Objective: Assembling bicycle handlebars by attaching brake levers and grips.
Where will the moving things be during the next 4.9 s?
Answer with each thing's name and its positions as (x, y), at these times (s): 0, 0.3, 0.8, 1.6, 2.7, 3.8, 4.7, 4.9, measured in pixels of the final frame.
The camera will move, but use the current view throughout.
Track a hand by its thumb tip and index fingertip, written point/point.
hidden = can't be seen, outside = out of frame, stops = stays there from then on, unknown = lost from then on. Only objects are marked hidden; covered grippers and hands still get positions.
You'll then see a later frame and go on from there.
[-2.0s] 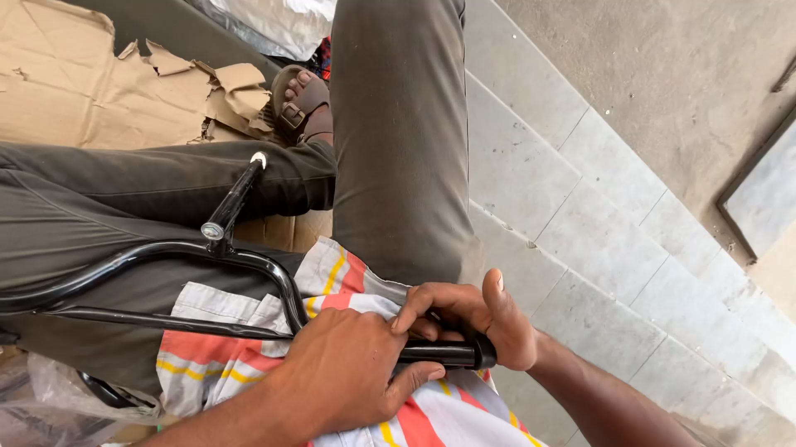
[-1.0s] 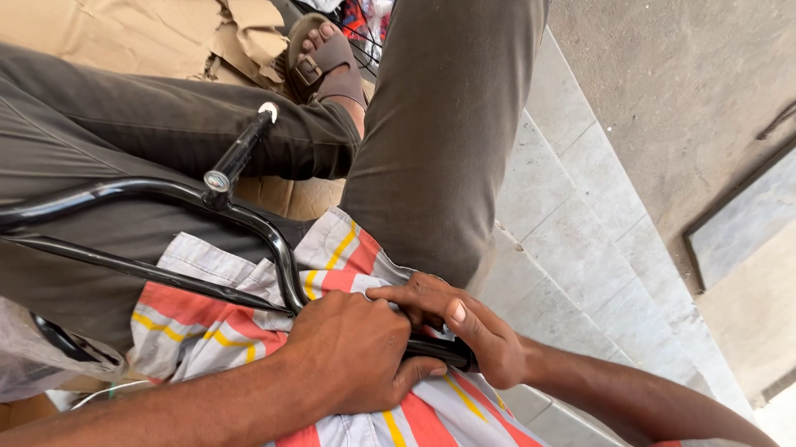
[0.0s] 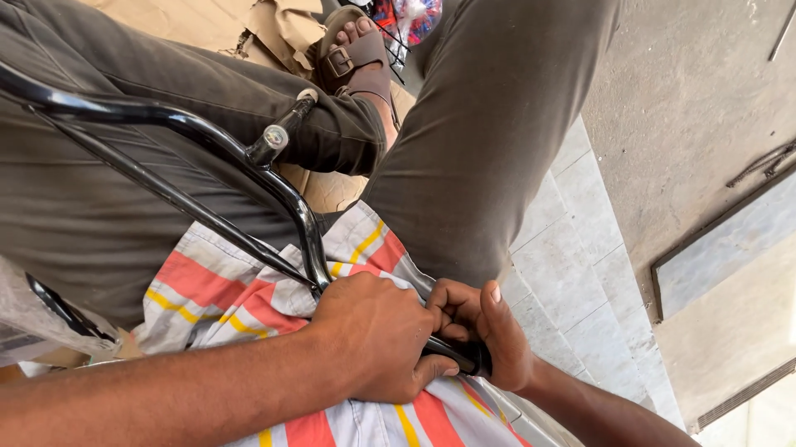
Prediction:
black bicycle handlebar: (255, 168) (259, 158) (247, 159) (188, 122) stops
black brake lever: (481, 360) (486, 363) (485, 366) (417, 190) (331, 118) (311, 137) (322, 179) (320, 180)
small metal hex key: hidden hidden hidden hidden (420, 177) (407, 190) hidden hidden
left hand: (444, 383)/(399, 347) (451, 385)/(391, 354) (455, 373)/(387, 346) (414, 229)/(409, 162) (345, 148)/(339, 72) (325, 161)/(221, 167) (312, 230)/(264, 259) (313, 233)/(268, 258)
right hand: (502, 282)/(437, 331) (522, 315)/(445, 336) (535, 300)/(445, 331) (543, 94)/(505, 78) (438, 202)/(429, 190) (408, 204)/(390, 208) (399, 231)/(427, 216) (396, 229)/(430, 211)

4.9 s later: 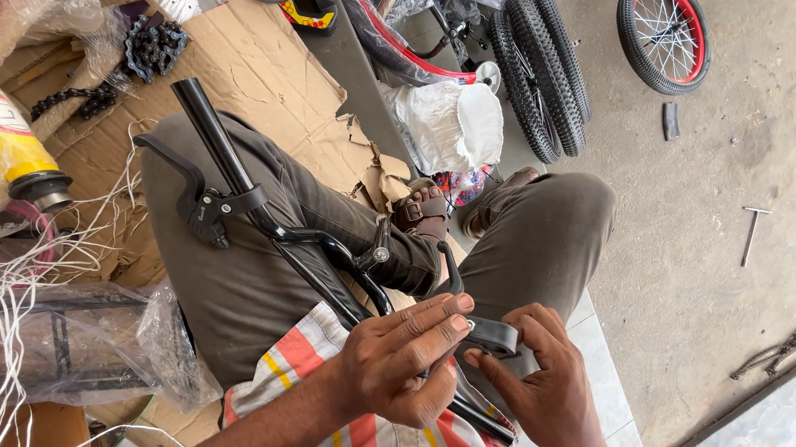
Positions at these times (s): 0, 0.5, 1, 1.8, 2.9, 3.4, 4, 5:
black bicycle handlebar: (356, 269) (356, 269) (356, 269) (356, 284) (360, 295) (361, 289) (361, 285) (359, 295)
black brake lever: (474, 329) (431, 284) (485, 352) outside outside outside outside outside
small metal hex key: hidden (525, 325) (520, 290) (542, 439) outside outside outside outside
left hand: (461, 355)/(442, 365) (445, 303)/(418, 274) (487, 367)/(468, 340) outside/(451, 411) outside/(436, 438) outside/(433, 436) outside/(440, 440) outside/(441, 441)
right hand: (469, 356)/(492, 349) (513, 336)/(502, 331) (533, 320)/(501, 283) (562, 422)/outside outside outside outside outside

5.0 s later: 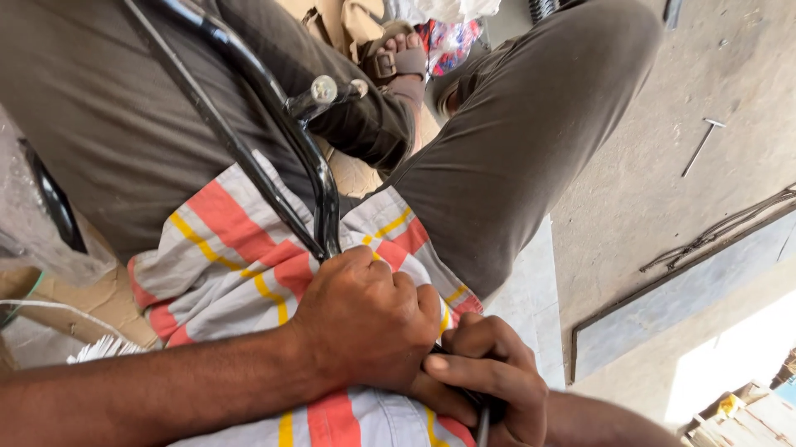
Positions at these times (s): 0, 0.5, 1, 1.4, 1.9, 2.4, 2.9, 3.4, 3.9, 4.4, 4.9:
black bicycle handlebar: (290, 124) (287, 125) (290, 119) (304, 118) (303, 118) (302, 113) (295, 115) (300, 110) (299, 105) (285, 108) (263, 90)
black brake lever: (488, 405) (497, 419) hidden hidden hidden hidden (494, 407) (488, 406) (485, 402) (510, 326) (487, 305)
small metal hex key: (483, 426) (495, 425) (468, 439) hidden hidden hidden (478, 389) (496, 371) (484, 370) (520, 297) (599, 336)
left hand: (442, 341)/(391, 326) (427, 337)/(387, 323) (415, 333)/(387, 326) (412, 330)/(388, 328) (414, 340)/(389, 331) (423, 336)/(393, 330) (463, 421)/(398, 330) (457, 430)/(393, 338) (451, 423)/(390, 331) (477, 379)/(463, 324) (490, 326)/(475, 282)
right hand: (425, 398)/(436, 362) (433, 401)/(431, 383) (422, 429)/(410, 405) (405, 405)/(400, 415) (410, 421)/(407, 411) (417, 414)/(413, 401) (592, 395)/(455, 338) (569, 437)/(445, 347) (548, 413)/(448, 333) (569, 315)/(503, 266) (638, 320)/(577, 312)

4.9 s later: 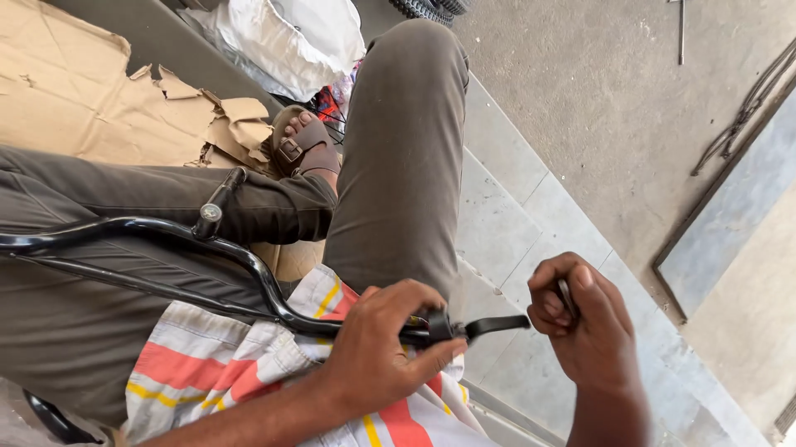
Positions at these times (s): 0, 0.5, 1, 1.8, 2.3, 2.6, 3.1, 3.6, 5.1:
black brake lever: (450, 329) (391, 278) (345, 305) (325, 329) (335, 317) (340, 316) (296, 343) (309, 353) (329, 311)
small metal hex key: (566, 297) (428, 315) (391, 320) (394, 325) (396, 328) hidden hidden hidden (413, 305)
left hand: (458, 346)/(433, 313) (381, 301)/(369, 237) (343, 327)/(326, 279) (338, 359)/(304, 314) (335, 341)/(304, 308) (340, 347)/(318, 312) (340, 363)/(285, 315) (348, 380)/(296, 333) (342, 336)/(300, 294)
right hand: (590, 269)/(542, 283) (444, 330)/(418, 326) (413, 338)/(386, 333) (420, 329)/(388, 354) (417, 326)/(383, 349) (405, 332)/(397, 348) (393, 316)/(384, 294) (398, 298)/(405, 290) (402, 306)/(404, 288)

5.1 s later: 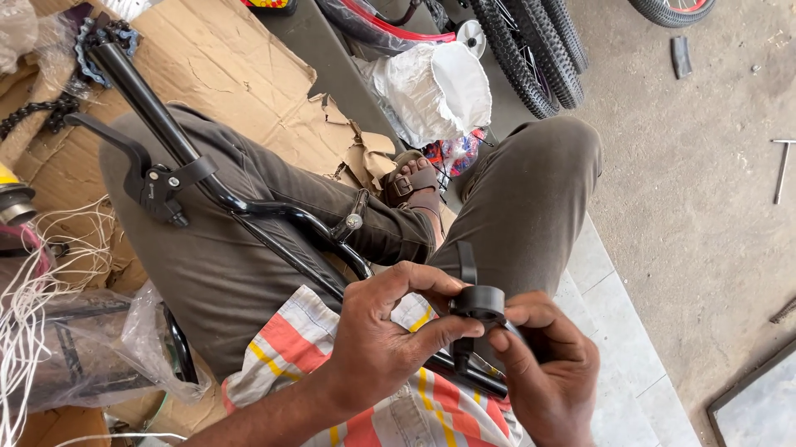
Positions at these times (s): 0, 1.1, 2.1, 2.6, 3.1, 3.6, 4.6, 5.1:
black brake lever: (473, 308) (446, 311) (499, 390) (540, 431) (506, 443) (508, 439) (497, 434) (499, 433)
left hand: (477, 329)/(454, 288) (436, 275)/(456, 257) (506, 344)/(532, 338) (440, 392)/(424, 345) (464, 425)/(416, 374) outside/(416, 385) (468, 439)/(426, 405) outside/(432, 402)
right hand: (503, 329)/(508, 315) (577, 266)/(569, 261) (556, 365)/(490, 309) (523, 373)/(497, 357) (551, 404)/(491, 380) (565, 358)/(470, 394) outside/(441, 433) outside/(447, 420)

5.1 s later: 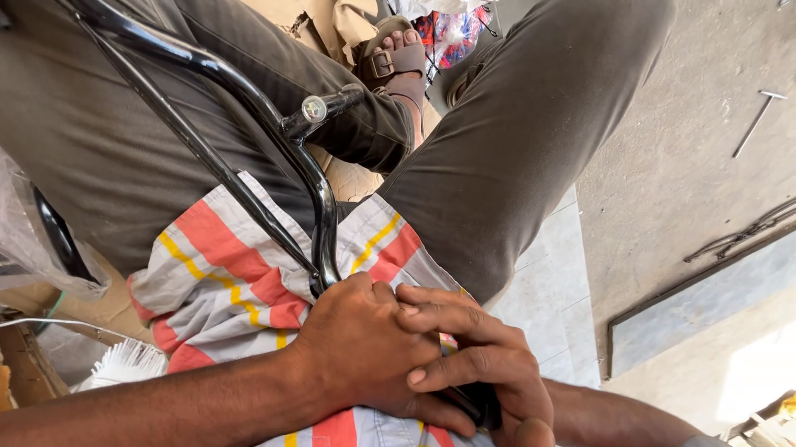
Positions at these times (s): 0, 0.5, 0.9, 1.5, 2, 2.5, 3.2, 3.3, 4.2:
black bicycle handlebar: (289, 137) (290, 130) (282, 137) (287, 127) (282, 110) (270, 126) (285, 127) (293, 124) (274, 98)
black brake lever: (488, 407) (480, 420) (481, 399) (484, 388) (483, 385) (489, 325) (475, 326) (471, 330) (469, 305)
left hand: (463, 434)/(400, 361) (461, 436)/(400, 366) (461, 428)/(391, 343) (458, 422)/(389, 335) (464, 416)/(395, 331) (430, 273)/(420, 273) (437, 290)/(420, 295) (431, 288)/(418, 293) (426, 287)/(414, 289)
right hand: (556, 437)/(419, 385) (453, 441)/(414, 377) (543, 393)/(441, 304) (542, 347)/(432, 305) (562, 396)/(445, 320) (585, 233)/(476, 256) (554, 300)/(458, 277) (546, 295)/(458, 279) (528, 277)/(437, 253)

